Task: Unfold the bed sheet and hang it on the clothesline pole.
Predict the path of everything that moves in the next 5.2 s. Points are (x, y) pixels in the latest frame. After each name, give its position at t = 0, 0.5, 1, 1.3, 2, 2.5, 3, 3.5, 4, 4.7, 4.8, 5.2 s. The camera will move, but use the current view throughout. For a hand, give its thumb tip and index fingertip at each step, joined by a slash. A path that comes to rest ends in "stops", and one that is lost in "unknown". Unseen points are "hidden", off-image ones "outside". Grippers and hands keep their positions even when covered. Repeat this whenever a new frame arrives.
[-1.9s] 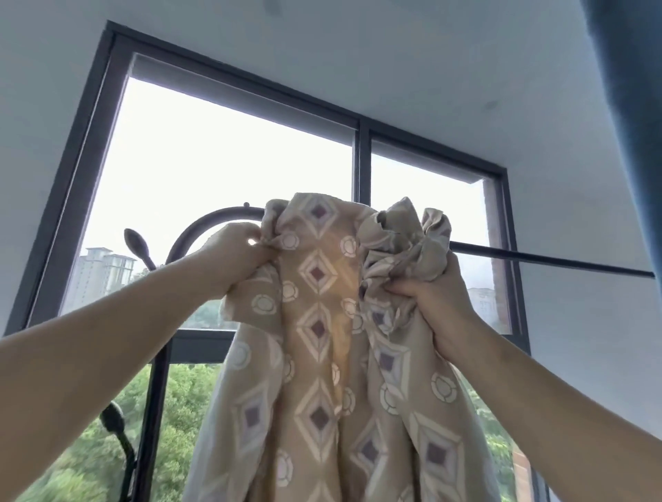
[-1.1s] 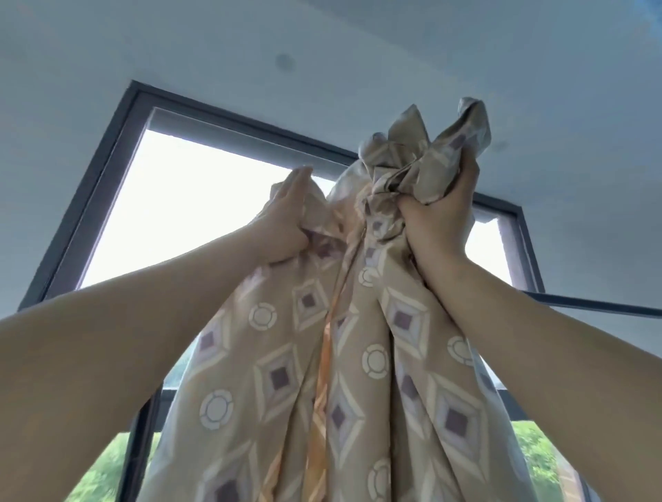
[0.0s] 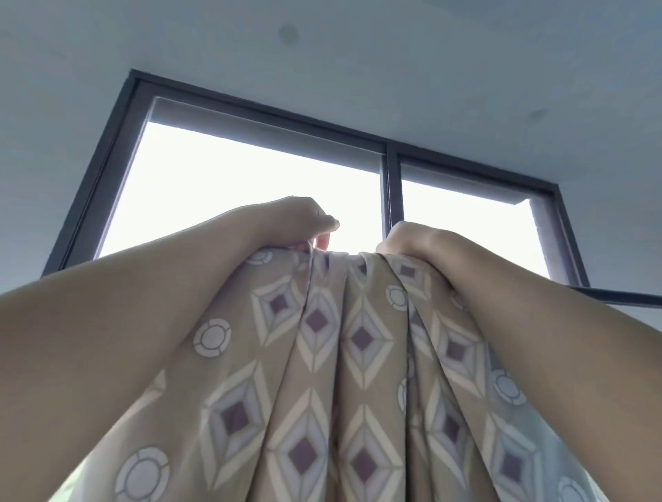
beige diamond-patterned bed sheet: (341, 388) (378, 432) (384, 457) (373, 478) outside outside outside outside outside outside outside outside
left hand: (336, 222)/(323, 250) (390, 244)/(378, 260) (382, 241)/(364, 255) (359, 245)/(351, 258) (303, 387)/(305, 304) outside/(161, 360) outside outside outside unknown
right hand: (384, 253)/(388, 265) (414, 242)/(395, 255) (453, 274)/(503, 266) (440, 372)/(444, 378) (458, 435)/(466, 404) outside outside outside outside unknown

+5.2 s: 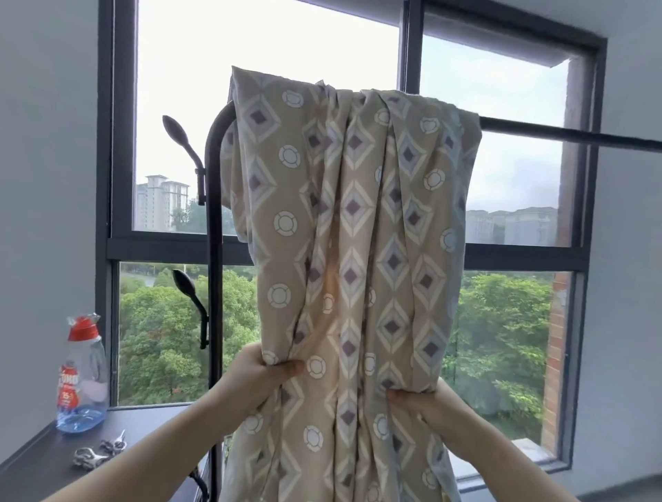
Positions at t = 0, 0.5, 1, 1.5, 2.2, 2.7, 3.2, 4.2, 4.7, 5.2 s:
beige diamond-patterned bed sheet: (350, 290) (361, 257) (363, 201) (351, 188) (351, 228) (343, 268) (342, 292) (337, 234) (340, 195) (344, 215)
left hand: (300, 366)/(304, 356) (308, 214)/(307, 193) (304, 66)/(314, 44) (284, 56)/(279, 48) (289, 71)/(271, 90) (294, 151)/(257, 110) (308, 263)/(303, 240) (292, 65)/(310, 58) (321, 60)/(291, 85) (288, 66)/(275, 85)
right hand: (386, 401)/(382, 383) (418, 253)/(404, 240) (417, 95)/(421, 99) (392, 44)/(399, 50) (398, 89)/(408, 111) (396, 171)/(406, 175) (375, 269)/(380, 250) (406, 107)/(396, 113) unknown

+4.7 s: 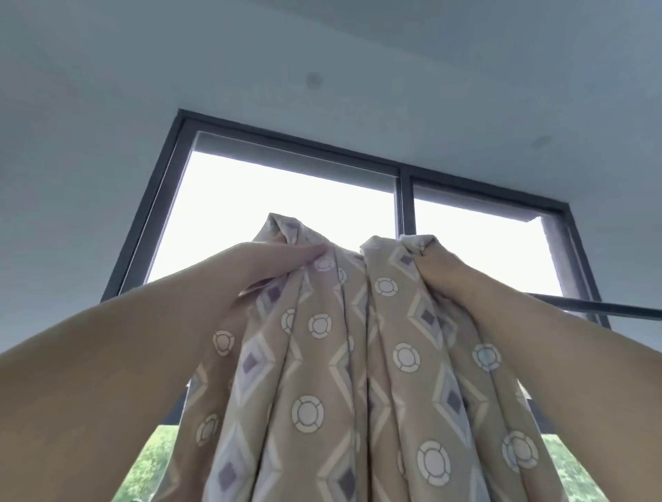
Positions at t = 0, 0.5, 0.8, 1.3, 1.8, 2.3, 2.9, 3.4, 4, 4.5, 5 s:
beige diamond-patterned bed sheet: (357, 378) (361, 403) (355, 448) outside (348, 491) (371, 414) (420, 392) (477, 392) (416, 375) (350, 370) (361, 370)
left hand: (338, 246)/(306, 259) (305, 247)/(292, 265) (302, 292)/(276, 309) (293, 392)/(261, 343) (269, 289)/(280, 297) (300, 244)/(293, 263) (377, 261)/(361, 262) (404, 252)/(404, 272) (287, 227)/(284, 245) (208, 226)/(207, 213) (188, 258)/(202, 251)

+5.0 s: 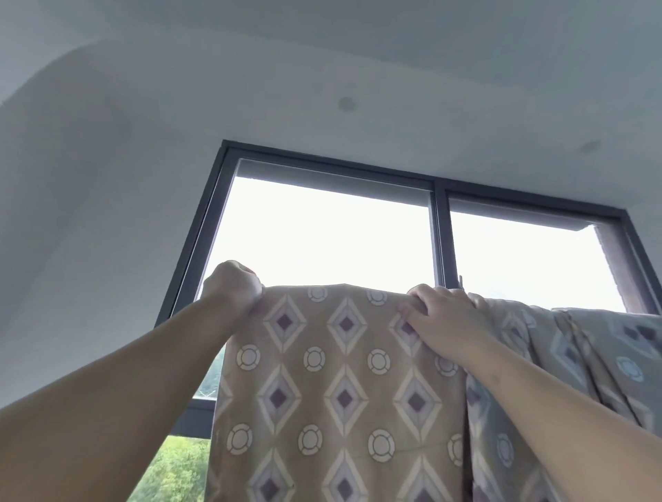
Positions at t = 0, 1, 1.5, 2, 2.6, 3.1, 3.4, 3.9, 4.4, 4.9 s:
beige diamond-patterned bed sheet: (414, 398) (352, 382) (373, 388) (385, 386) (388, 390) (396, 399) (396, 423) (434, 437) (456, 439) (493, 433)
left hand: (245, 285)/(258, 279) (184, 264)/(195, 260) (274, 277)/(263, 274) (305, 283)/(302, 300) (287, 285)/(290, 298) (272, 288)/(275, 300) (266, 301)/(271, 298) (394, 284)/(378, 294) (453, 290)/(429, 301) (468, 291)/(442, 317)
right hand: (401, 296)/(405, 307) (335, 268)/(322, 276) (353, 278)/(353, 283) (372, 288)/(365, 288) (381, 297)/(375, 292) (406, 310)/(389, 285) (415, 308)/(399, 284) (437, 289)/(438, 309) (460, 293)/(455, 310) (565, 296)/(549, 308)

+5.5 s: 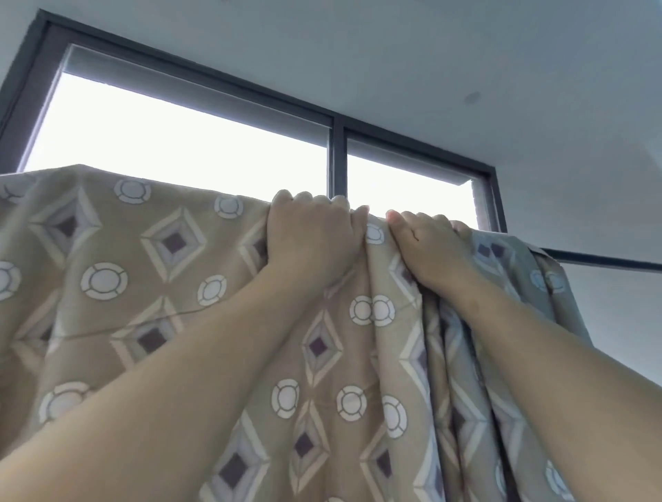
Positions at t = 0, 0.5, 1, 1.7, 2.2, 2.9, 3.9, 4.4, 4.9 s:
beige diamond-patterned bed sheet: (310, 352) (311, 349) (337, 344) (466, 350) (448, 333) (487, 322) (531, 330) (531, 332) (541, 336)
left hand: (360, 197)/(332, 223) (327, 198)/(305, 230) (329, 198)/(316, 234) (486, 224)/(449, 253) (542, 239)/(513, 243) (557, 242)/(545, 260) (563, 243)/(562, 267) (571, 240)/(548, 263) (569, 244)/(542, 265)
right hand: (393, 207)/(391, 236) (409, 211)/(407, 238) (481, 213)/(475, 239) (560, 238)/(543, 258) (542, 241)/(533, 260) (569, 248)/(547, 253) (619, 265)/(607, 280) (657, 252)/(650, 261) (622, 265)/(628, 264)

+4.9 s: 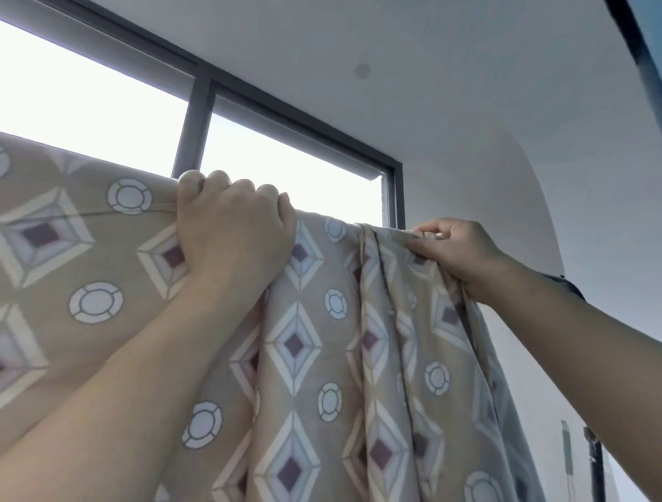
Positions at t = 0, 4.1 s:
beige diamond-patterned bed sheet: (238, 336) (405, 340)
left hand: (270, 182)/(248, 219) (448, 229)/(430, 237)
right hand: (396, 238)/(405, 238) (484, 221)/(494, 235)

